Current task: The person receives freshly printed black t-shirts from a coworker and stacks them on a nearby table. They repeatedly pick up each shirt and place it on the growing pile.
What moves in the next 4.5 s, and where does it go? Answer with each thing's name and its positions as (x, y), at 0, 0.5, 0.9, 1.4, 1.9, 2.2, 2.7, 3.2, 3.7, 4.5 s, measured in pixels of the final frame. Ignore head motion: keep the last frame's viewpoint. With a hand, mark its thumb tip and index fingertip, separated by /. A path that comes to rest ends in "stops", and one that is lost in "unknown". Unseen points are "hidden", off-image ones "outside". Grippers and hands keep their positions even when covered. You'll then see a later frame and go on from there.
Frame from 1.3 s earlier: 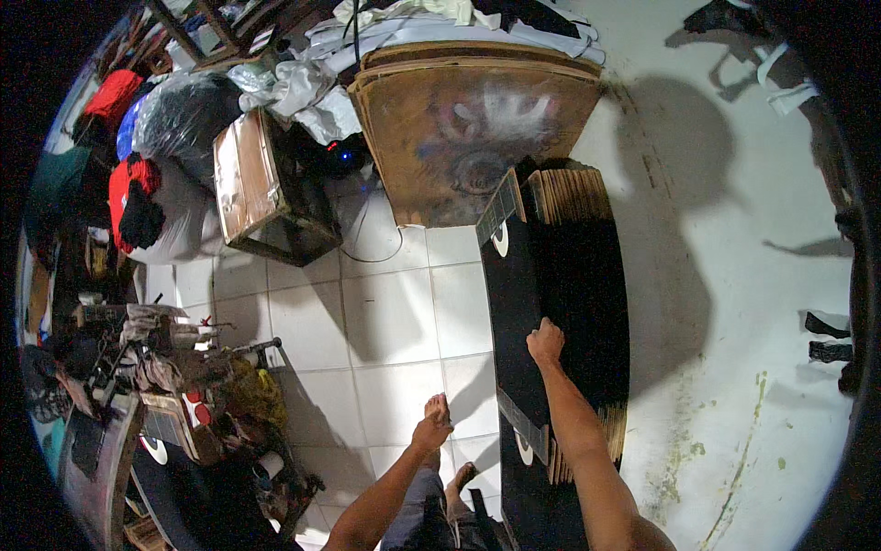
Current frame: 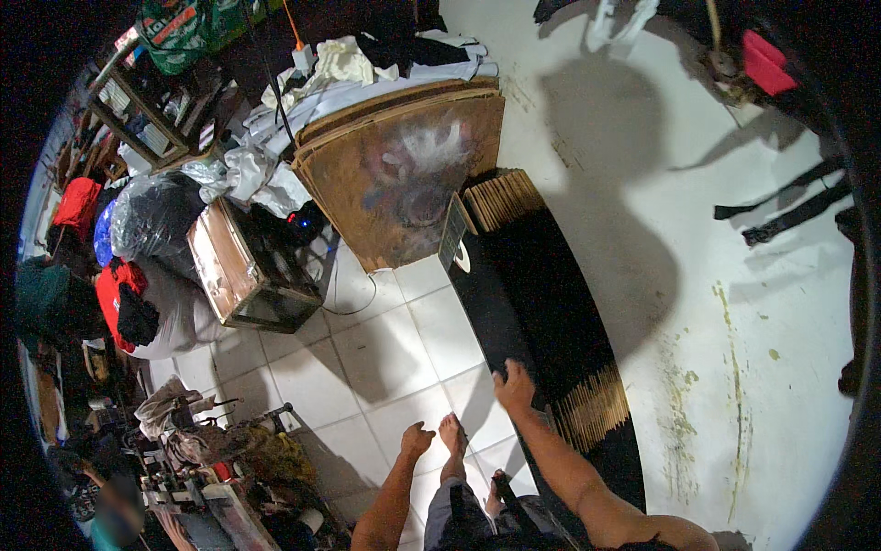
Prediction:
left hand: (433, 433)/(423, 423) (425, 470)/(411, 459) outside outside outside outside outside outside stops
right hand: (499, 377)/(511, 363) (515, 476)/(520, 465) (553, 493)/(554, 486) (551, 506)/(553, 502) (509, 527)/(510, 520) (552, 513)/(555, 511) (533, 510)/(536, 508) (543, 491)/(546, 491) (534, 488)/(536, 486) (539, 494)/(542, 491)

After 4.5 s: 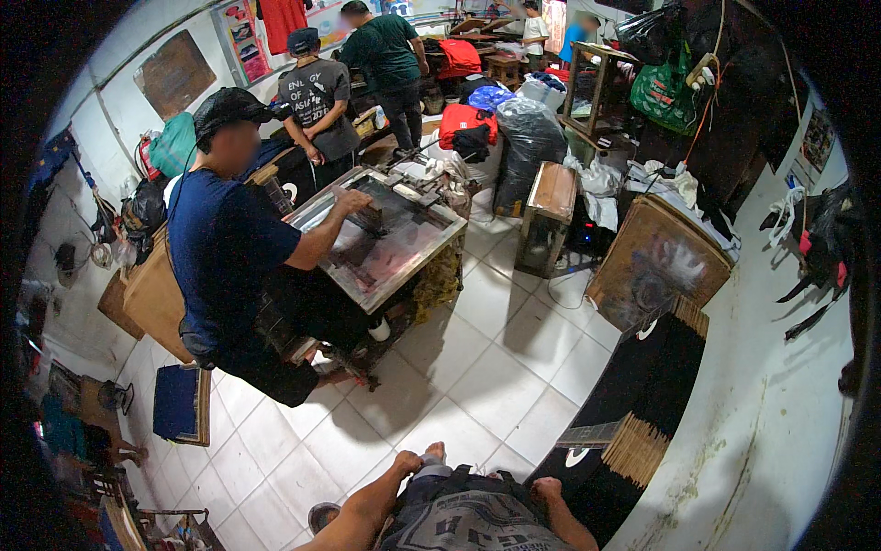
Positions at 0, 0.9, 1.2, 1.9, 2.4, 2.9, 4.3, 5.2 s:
black printed t-shirt on a board: (311, 299) (311, 299) (311, 299) (315, 251) (372, 303) (516, 383) (532, 506) (537, 507)
left hand: (420, 465)/(417, 468) (413, 461)/(416, 457) (336, 397)/(335, 393) (260, 334)/(267, 332) (297, 390)/(301, 370) (390, 445)/(394, 436) (517, 499)/(521, 483) (439, 472)/(440, 459)
right hand: (533, 487)/(536, 488) (532, 484)/(531, 480) (496, 448)/(494, 447) (357, 267)/(358, 269) (445, 329)/(444, 321) (566, 413)/(568, 406) (513, 522)/(519, 523) (525, 527)/(531, 528)

